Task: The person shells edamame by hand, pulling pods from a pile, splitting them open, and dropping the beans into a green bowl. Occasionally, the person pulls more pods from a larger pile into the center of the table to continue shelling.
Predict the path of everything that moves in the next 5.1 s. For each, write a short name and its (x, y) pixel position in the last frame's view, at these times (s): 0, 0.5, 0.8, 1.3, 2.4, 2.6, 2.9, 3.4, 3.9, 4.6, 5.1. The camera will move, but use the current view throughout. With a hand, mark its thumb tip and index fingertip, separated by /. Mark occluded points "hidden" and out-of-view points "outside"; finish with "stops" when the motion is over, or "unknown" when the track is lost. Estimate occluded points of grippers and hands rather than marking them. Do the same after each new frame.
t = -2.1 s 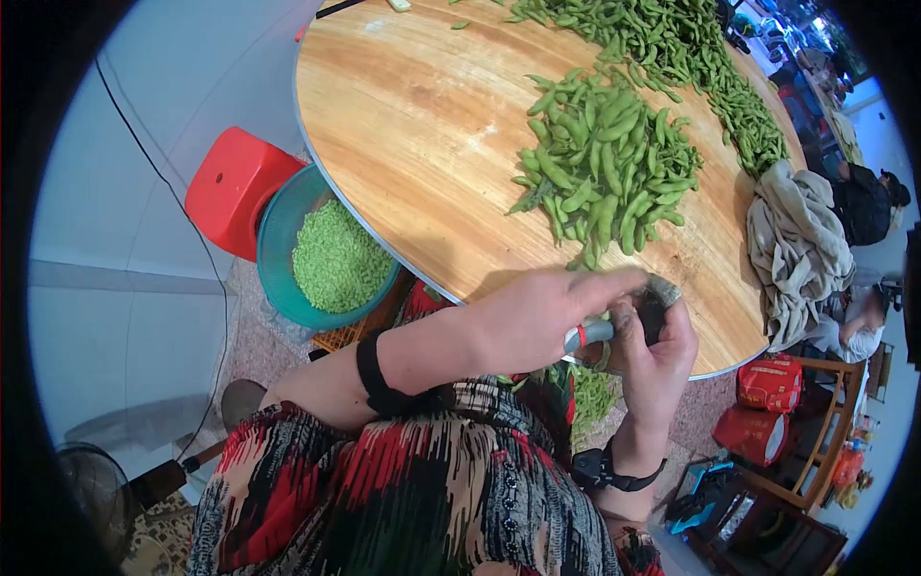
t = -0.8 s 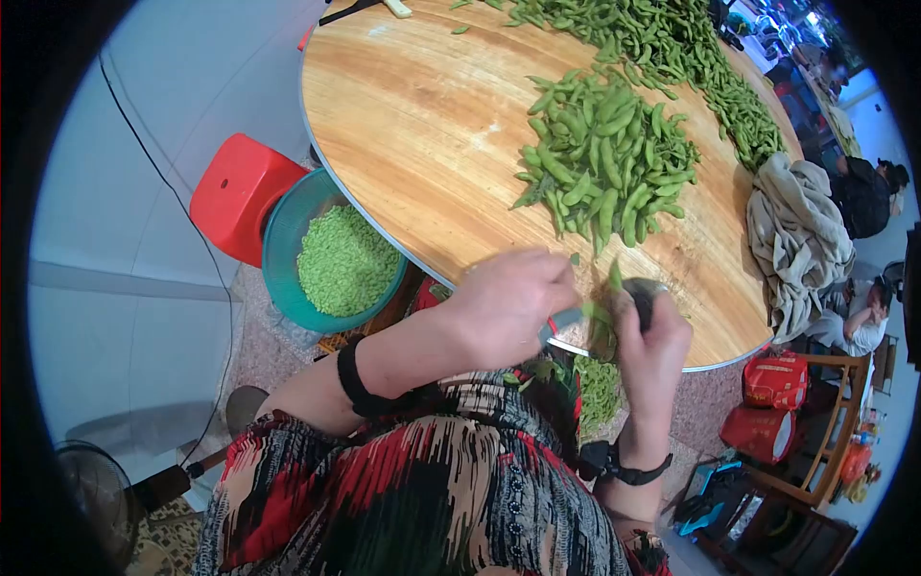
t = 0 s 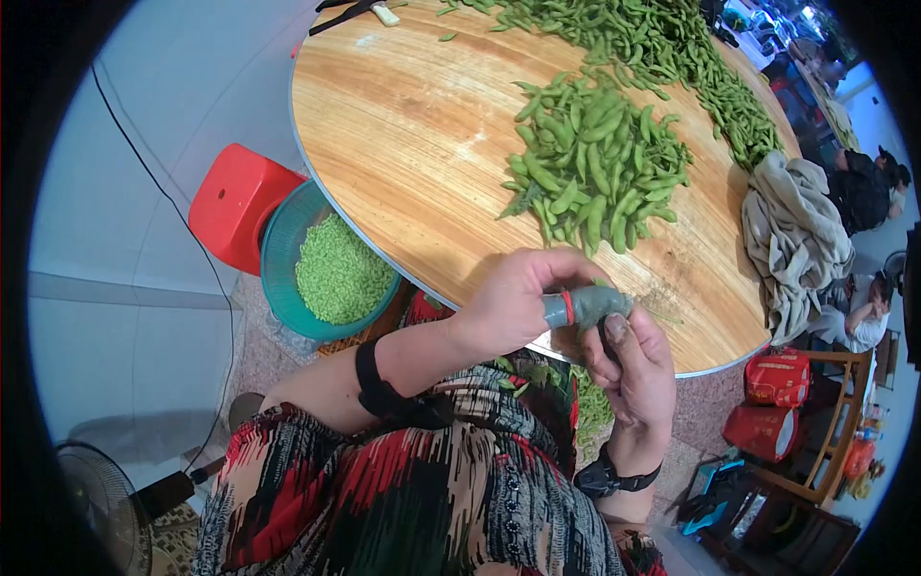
green edamame pod: (600, 292) (600, 298) (596, 312) (631, 326) hidden hidden hidden hidden hidden hidden hidden
green edamame pod: hidden hidden hidden hidden (636, 275) (618, 293) (604, 282) (601, 297) (613, 274) (617, 263) (614, 271)
left hand: (599, 308)/(608, 299) (596, 321)/(603, 299) (593, 328)/(623, 280) (595, 312)/(634, 307) (608, 302)/(621, 286) (613, 298)/(628, 284) (604, 287)/(596, 283) (625, 326)/(622, 314) (609, 296)/(627, 282) (606, 265)/(618, 265) (606, 259)/(613, 260)
right hand: (617, 314)/(596, 321) (616, 319)/(602, 312) (634, 300)/(641, 275) (651, 278)/(647, 255) (635, 298)/(635, 288) (638, 310)/(613, 305) (634, 320)/(606, 351) (606, 326)/(597, 329) (615, 309)/(605, 320) (626, 286)/(633, 272) (617, 295)/(619, 285)

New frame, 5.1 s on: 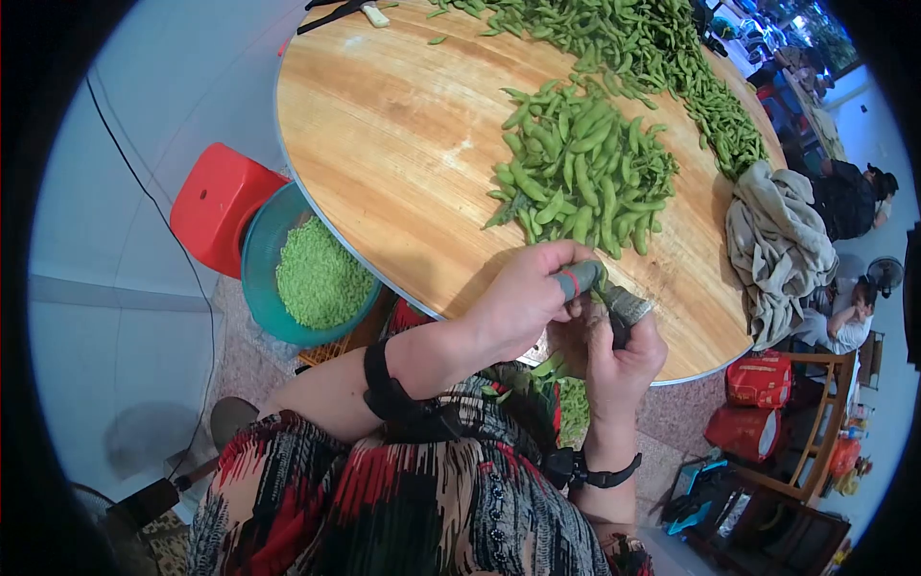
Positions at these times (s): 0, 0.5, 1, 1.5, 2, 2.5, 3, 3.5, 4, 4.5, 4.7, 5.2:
green edamame pod: (600, 282) (619, 291) (609, 295) (615, 284) (607, 285) hidden hidden hidden hidden hidden hidden hidden
green edamame pod: hidden hidden hidden hidden hidden hidden (610, 317) (591, 325) (611, 313) (612, 265) (622, 255) (604, 345)
left hand: (592, 271)/(599, 271) (596, 287)/(603, 281) (593, 292)/(605, 278) (600, 299)/(607, 305) (591, 298)/(595, 290) (567, 263)/(584, 255) (607, 295)/(623, 287) (598, 301)/(591, 301) (615, 280)/(620, 287) (613, 271)/(621, 246) (601, 258)/(620, 235) (627, 340)/(641, 326)
right hand: (603, 306)/(605, 297) (626, 308)/(626, 306) (623, 310)/(620, 304) (620, 308)/(632, 295) (610, 311)/(607, 314) (650, 257)/(666, 254) (623, 323)/(608, 329) (615, 329)/(598, 346) (621, 319)/(606, 334) (631, 272)/(618, 278) (612, 280)/(606, 290) (657, 305)/(641, 318)

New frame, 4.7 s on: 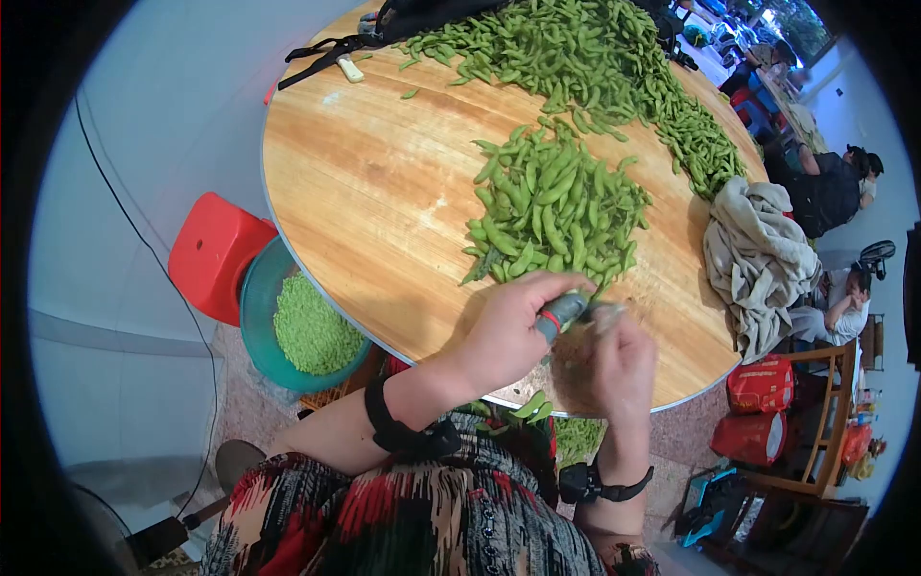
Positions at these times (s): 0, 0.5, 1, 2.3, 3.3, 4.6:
green edamame pod: (591, 300) (577, 388) hidden hidden hidden hidden
green edamame pod: hidden hidden hidden (589, 331) (573, 354) hidden
left hand: (569, 307)/(587, 282) (596, 384)/(609, 369) (562, 289)/(568, 291) (586, 334)/(585, 330) (572, 313)/(578, 329) (564, 298)/(574, 283)
right hand: (585, 324)/(580, 333) (628, 344)/(613, 358) (604, 314)/(622, 315) (625, 343)/(601, 359) (591, 358)/(582, 371) (603, 317)/(615, 304)

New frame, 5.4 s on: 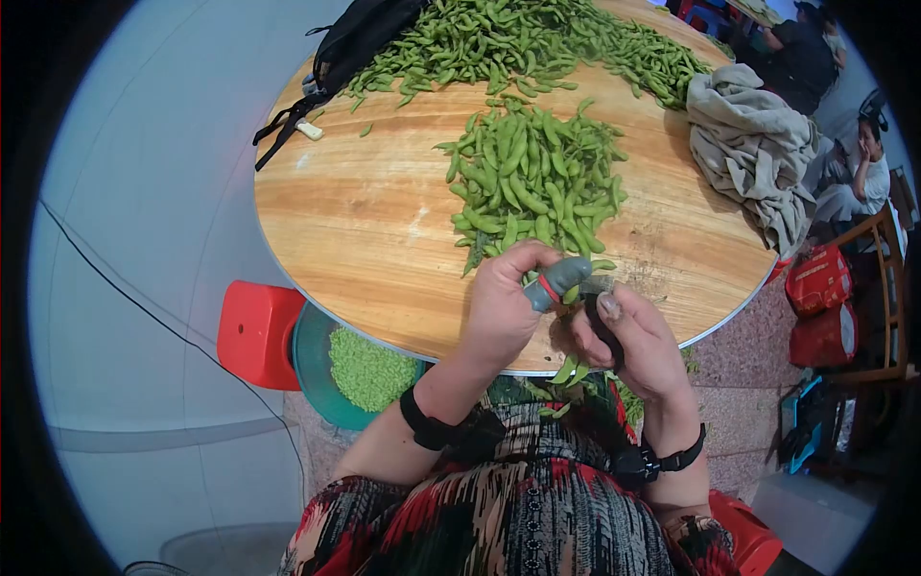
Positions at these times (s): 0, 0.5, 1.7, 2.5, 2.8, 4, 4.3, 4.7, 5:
green edamame pod: (571, 292) (574, 302) (587, 306) (598, 293) (605, 344) hidden hidden hidden hidden
green edamame pod: (600, 265) (600, 265) (600, 265) (600, 265) (591, 265) (581, 302) (575, 271) (583, 270) (587, 273)
left hand: (576, 271)/(570, 274) (572, 276)/(568, 282) (590, 294)/(591, 277) (588, 292)/(591, 277) (595, 318)/(609, 302) (570, 309)/(572, 299) (587, 294)/(582, 283) (585, 288)/(594, 258) (580, 291)/(590, 239)
right hand: (599, 297)/(584, 329) (591, 304)/(581, 318) (601, 315)/(604, 313) (607, 301)/(604, 317) (612, 275)/(622, 263) (596, 308)/(585, 323) (608, 300)/(604, 310) (610, 276)/(597, 279) (601, 275)/(598, 272)

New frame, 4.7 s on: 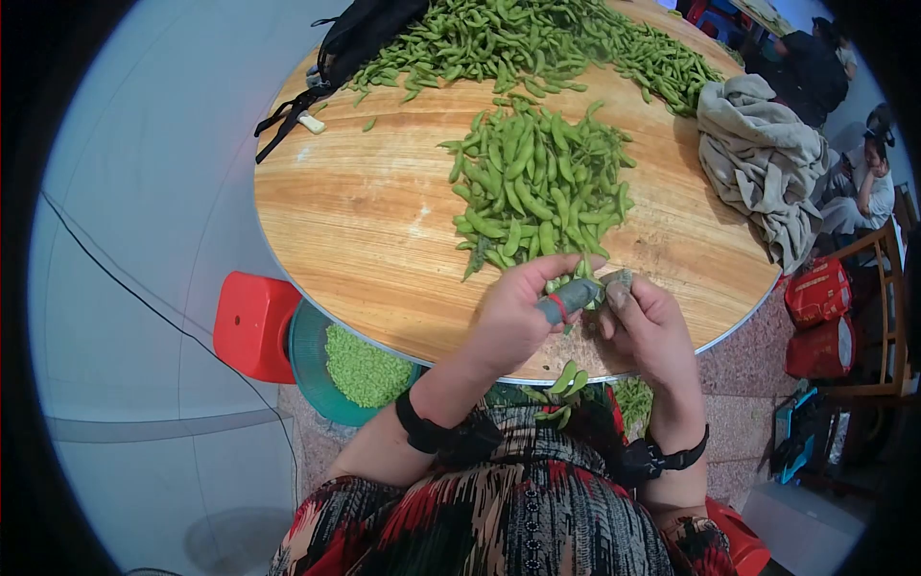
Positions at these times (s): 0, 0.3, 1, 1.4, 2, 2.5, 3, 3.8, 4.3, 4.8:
green edamame pod: (587, 281) (591, 284) (608, 308) (590, 320) (584, 308) hidden hidden hidden hidden hidden
green edamame pod: hidden hidden hidden hidden hidden (586, 260) (576, 292) (575, 276) (583, 271) (597, 285)
left hand: (588, 299)/(598, 269) (582, 301)/(595, 249) (596, 315)/(616, 278) (583, 302)/(589, 282) (574, 307)/(588, 297) (550, 257)/(567, 251) (573, 285)/(580, 270) (589, 289)/(587, 288) (584, 286)/(582, 230) (594, 308)/(609, 279)
right hand: (614, 288)/(601, 290) (605, 286)/(602, 283) (620, 274)/(616, 274) (605, 292)/(609, 294) (590, 304)/(599, 306) (603, 274)/(618, 258) (606, 304)/(589, 337) (594, 306)/(582, 310) (616, 262)/(608, 253) (614, 267)/(602, 256)

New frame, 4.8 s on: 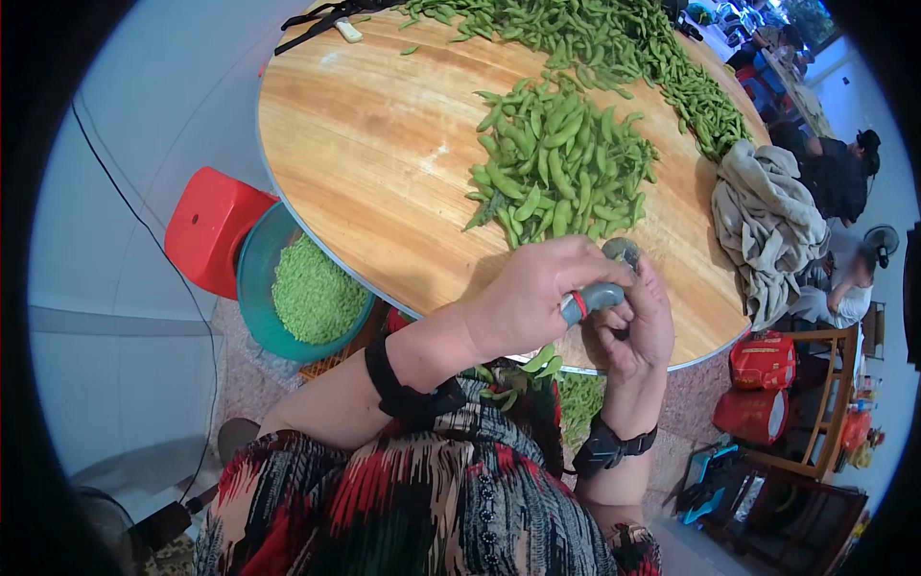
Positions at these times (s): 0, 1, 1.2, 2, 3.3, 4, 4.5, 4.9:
green edamame pod: (608, 277) (629, 316) (522, 472) hidden hidden hidden hidden hidden
green edamame pod: hidden hidden (591, 255) (591, 255) (576, 309) (571, 279) (564, 257) (573, 262)
left hand: (602, 297)/(627, 274) (594, 281)/(594, 277) (569, 305)/(566, 294) (510, 263)/(515, 253) (570, 317)/(578, 300) (584, 267)/(574, 273) (597, 282)/(597, 270) (586, 262)/(599, 235)
right hand: (626, 265)/(617, 252) (654, 299)/(651, 282) (622, 348)/(612, 330) (540, 369)/(545, 358) (614, 314)/(600, 319) (608, 300)/(591, 321) (596, 291)/(587, 303) (598, 282)/(586, 297)

